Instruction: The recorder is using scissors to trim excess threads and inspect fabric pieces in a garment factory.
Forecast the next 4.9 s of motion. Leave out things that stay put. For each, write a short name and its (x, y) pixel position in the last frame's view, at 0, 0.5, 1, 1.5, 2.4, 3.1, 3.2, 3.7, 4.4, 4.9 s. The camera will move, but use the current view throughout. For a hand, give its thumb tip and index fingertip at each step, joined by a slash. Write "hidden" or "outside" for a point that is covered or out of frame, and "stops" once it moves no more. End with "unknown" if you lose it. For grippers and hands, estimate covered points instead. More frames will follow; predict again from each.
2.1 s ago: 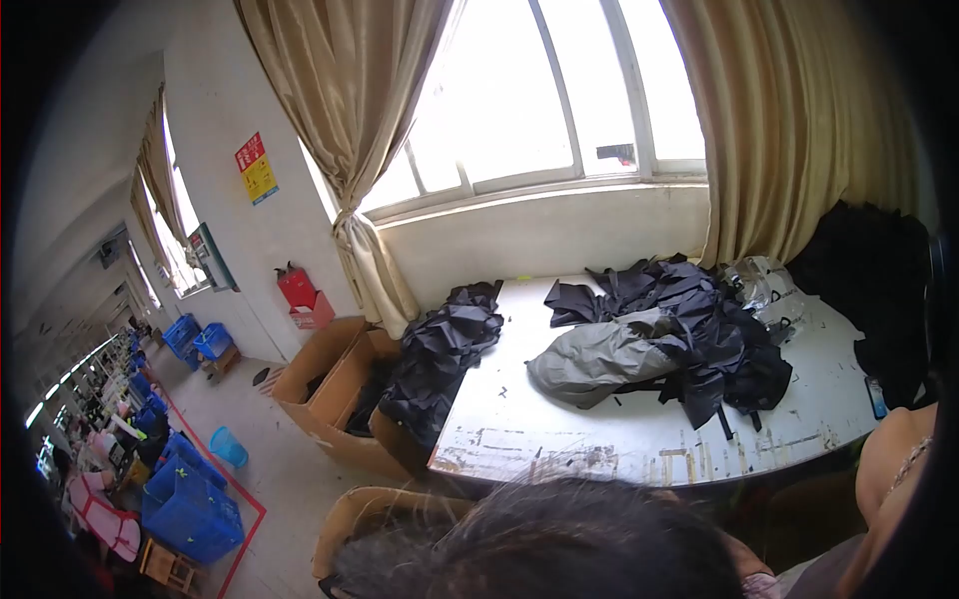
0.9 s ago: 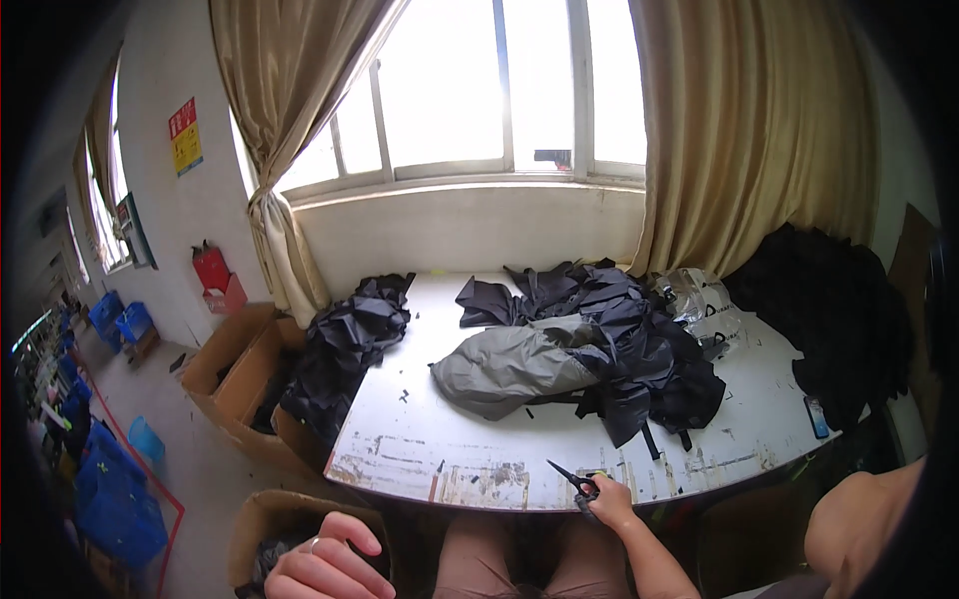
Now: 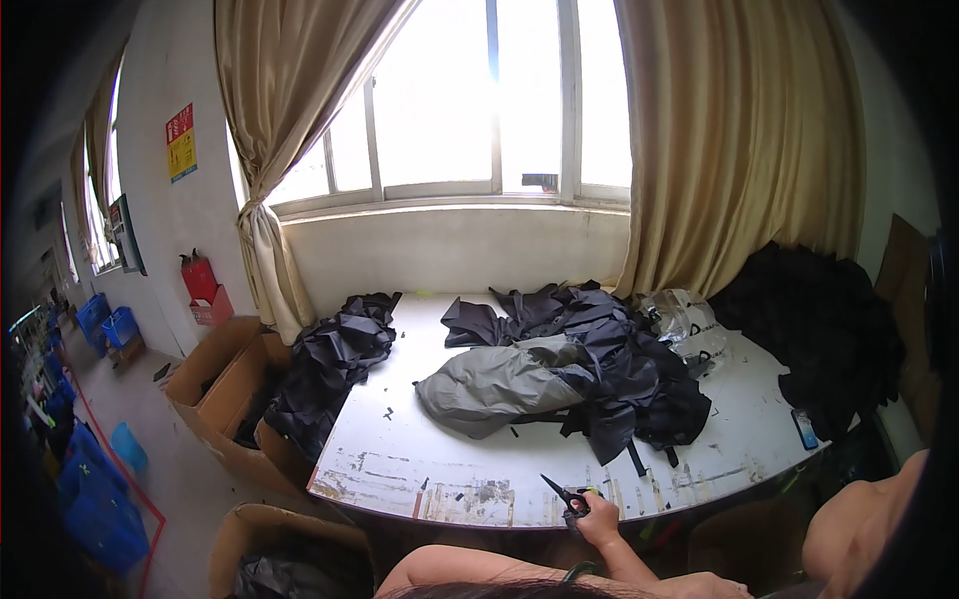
black scissors: (571, 502) (574, 513) (577, 503) (570, 511) (570, 506) (575, 369) (563, 352) (602, 433) (661, 474) (683, 473)
gray and black fabric bag: (503, 383) (503, 383) (503, 383) (503, 383) (503, 383) (511, 387) (507, 389) (531, 501) (529, 510) (528, 539)
left hand: outside/(717, 580) (447, 460)/(462, 461) (262, 405)/(330, 388) (274, 486)/(329, 443) (298, 496)/(347, 439) (466, 415)/(469, 400) (461, 402)/(467, 383) (527, 476)/(548, 449) (474, 490)/(467, 470) (414, 515)/(429, 474)
right hand: (575, 504)/(581, 504) (575, 517)/(583, 515) (577, 508)/(588, 505) (575, 513)/(582, 511) (577, 509)/(583, 508) (574, 386)/(580, 371) (565, 366)/(569, 352) (595, 454)/(599, 434) (659, 486)/(663, 472) (669, 492)/(674, 475)

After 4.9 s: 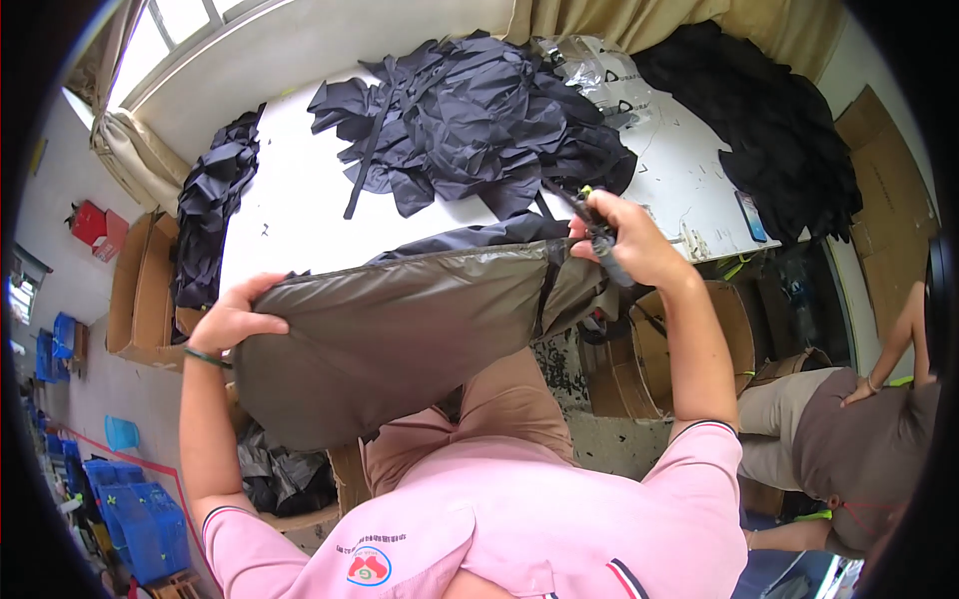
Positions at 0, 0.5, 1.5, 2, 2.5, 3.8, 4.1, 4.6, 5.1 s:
black scissors: (595, 228) (539, 248) (433, 328) (431, 332) (425, 337) (427, 329) (402, 311) (488, 181) outside
gray and black fabric bag: (412, 329) (392, 359) (382, 383) (378, 386) (374, 392) (341, 394) (326, 399) (270, 245) (272, 257)
left hand: (285, 335)/(290, 280) (353, 355)/(356, 337) (360, 369)/(363, 352) (364, 371)/(368, 354) (369, 375)/(373, 356) (316, 379)/(314, 352) (328, 363)/(323, 341) (230, 361)/(228, 325) (161, 327)/(174, 300)
right hand: (579, 253)/(582, 229) (536, 281)/(549, 254) (452, 358)/(460, 316) (444, 364)/(455, 323) (438, 367)/(451, 327) (422, 359)/(430, 340) (403, 351)/(408, 318) (138, 139)/(152, 110) outside

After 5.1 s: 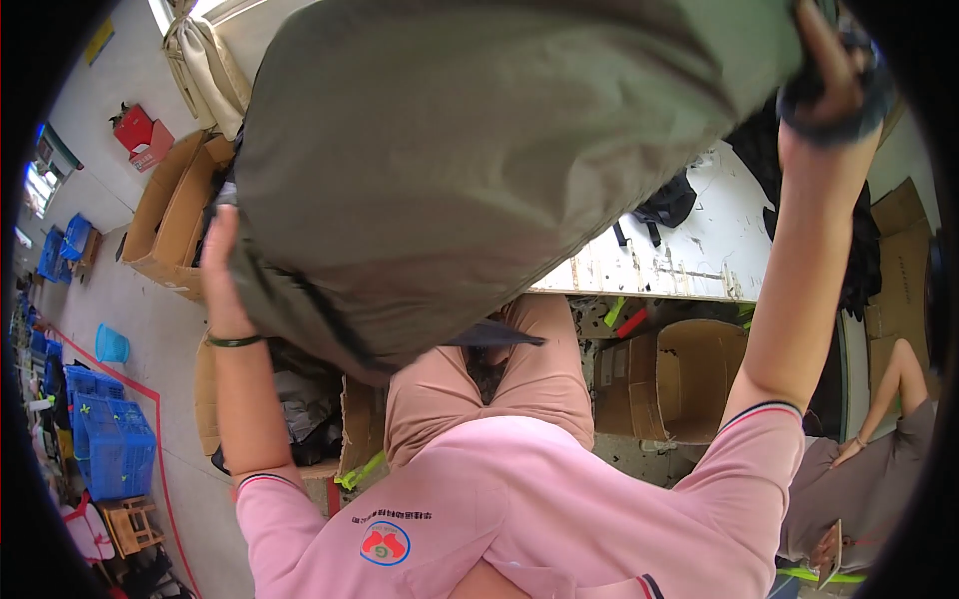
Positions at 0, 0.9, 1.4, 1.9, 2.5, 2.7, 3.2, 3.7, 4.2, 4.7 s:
black scissors: (832, 75) (638, 368) (639, 309) (634, 316) (638, 318) (638, 319) (637, 317) (632, 300) (653, 287) (640, 303)
gray and black fabric bag: (479, 165) (504, 324) (515, 331) (511, 341) (514, 341) (513, 342) (512, 342) (483, 318) (488, 332) (492, 343)
left hand: (235, 216)/(257, 194) (575, 281)/(584, 264) (576, 307)/(589, 290) (574, 321)/(588, 303) (577, 322)/(593, 306) (576, 322)/(593, 307) (579, 323)/(597, 307) (590, 319)/(602, 294) (509, 301)/(508, 286) (524, 327)/(522, 313)
right hand: (721, 52)/(727, 60) (621, 366)/(643, 362) (639, 335)/(659, 314) (638, 346)/(658, 325) (641, 339)/(663, 326) (641, 340)/(664, 327) (643, 336)/(665, 322) (613, 315)/(624, 300) (626, 305)/(635, 294) (630, 317)/(643, 305)

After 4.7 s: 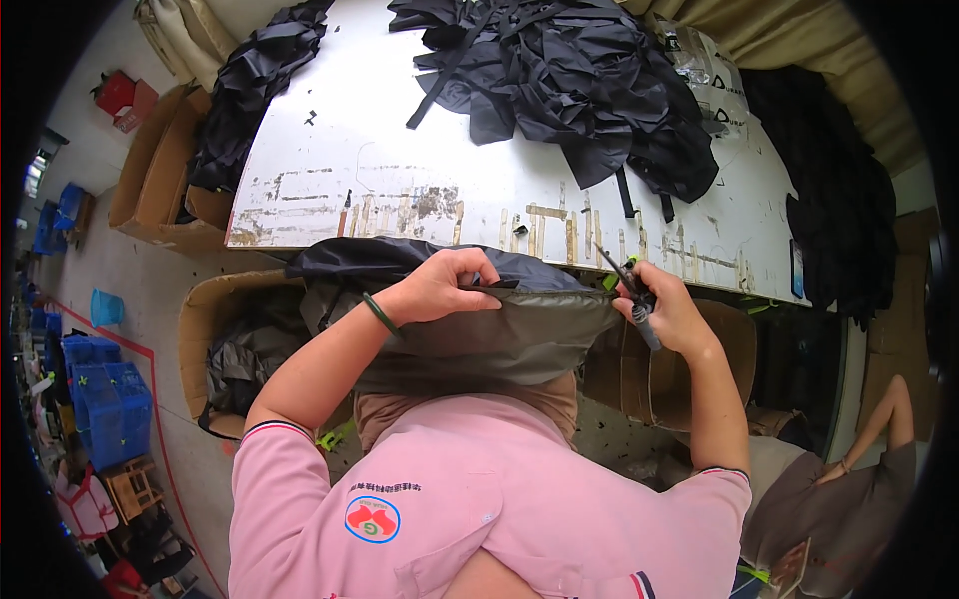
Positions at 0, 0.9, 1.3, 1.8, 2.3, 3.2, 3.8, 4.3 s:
black scissors: (634, 291) (581, 283) (575, 283) (568, 283) (596, 277) (627, 251) stops
gray and black fabric bag: (457, 326) (451, 332) (451, 331) (448, 334) (461, 320) (449, 298) (454, 297) (455, 311)
left hand: (495, 309)/(494, 292) (501, 298)/(494, 286) (502, 302)/(498, 278) (504, 304)/(503, 273) (475, 282)/(469, 262) (346, 191)/(342, 185) (392, 241)/(388, 225) (376, 249)/(373, 249)
right hand: (621, 306)/(637, 292) (593, 316)/(618, 280) (586, 317)/(609, 281) (579, 318)/(601, 283) (596, 292)/(613, 274) (631, 267)/(645, 258) (622, 270)/(636, 260) (620, 268)/(634, 259)

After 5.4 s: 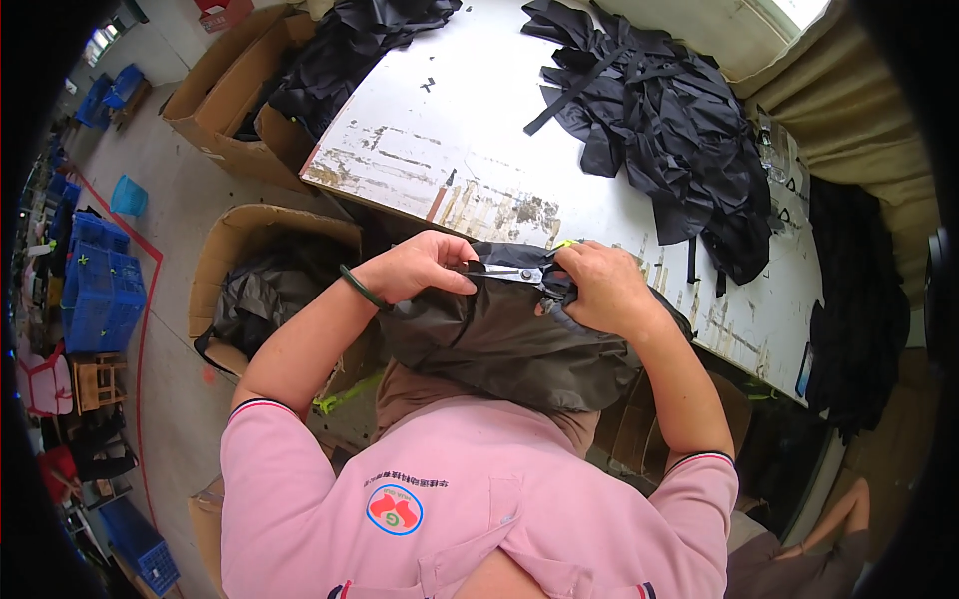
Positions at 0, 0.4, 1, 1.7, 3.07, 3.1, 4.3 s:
black scissors: (539, 277) (546, 279) (558, 267) (767, 338) (745, 327) stops
gray and black fabric bag: (509, 332) (509, 334) (511, 332) (211, 257) (297, 287) stops
left hand: (471, 292)/(478, 276) (470, 298)/(477, 279) (457, 288)/(460, 273) (126, 299)/(125, 295) (471, 377)/(465, 380) (471, 379)/(465, 381) (469, 387)/(459, 380)
right hand: (547, 308)/(573, 276) (561, 302)/(578, 278) (571, 291)/(594, 276) (750, 337)/(757, 345) (477, 383)/(480, 373) (477, 383)/(481, 374) (486, 396)/(483, 398)

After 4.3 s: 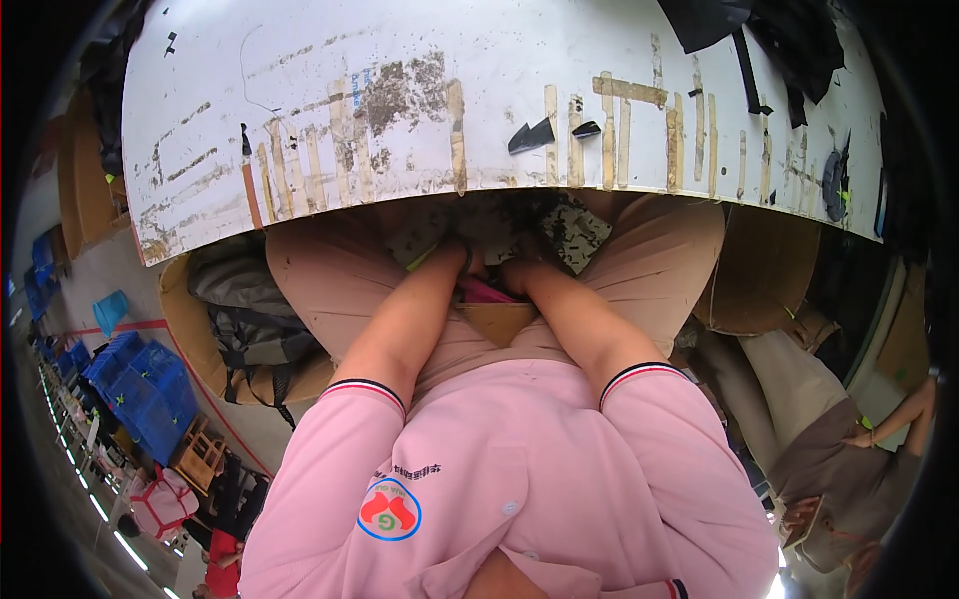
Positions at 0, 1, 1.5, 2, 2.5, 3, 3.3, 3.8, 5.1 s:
left hand: (484, 281)/(471, 274) (473, 310)/(472, 303) (478, 304)/(483, 297) (491, 308)/(489, 301) (484, 300)/(484, 296) (472, 293)/(470, 286) (468, 297)/(468, 290) (468, 282)/(469, 281) (523, 274)/(518, 262)
right hand: (508, 284)/(506, 284) (517, 289)/(511, 284) (510, 294)/(510, 290) (508, 290)/(510, 287) (503, 299)/(500, 294) (501, 303)/(492, 295) (488, 305)/(484, 294) (501, 259)/(504, 253) (526, 285)/(526, 272)

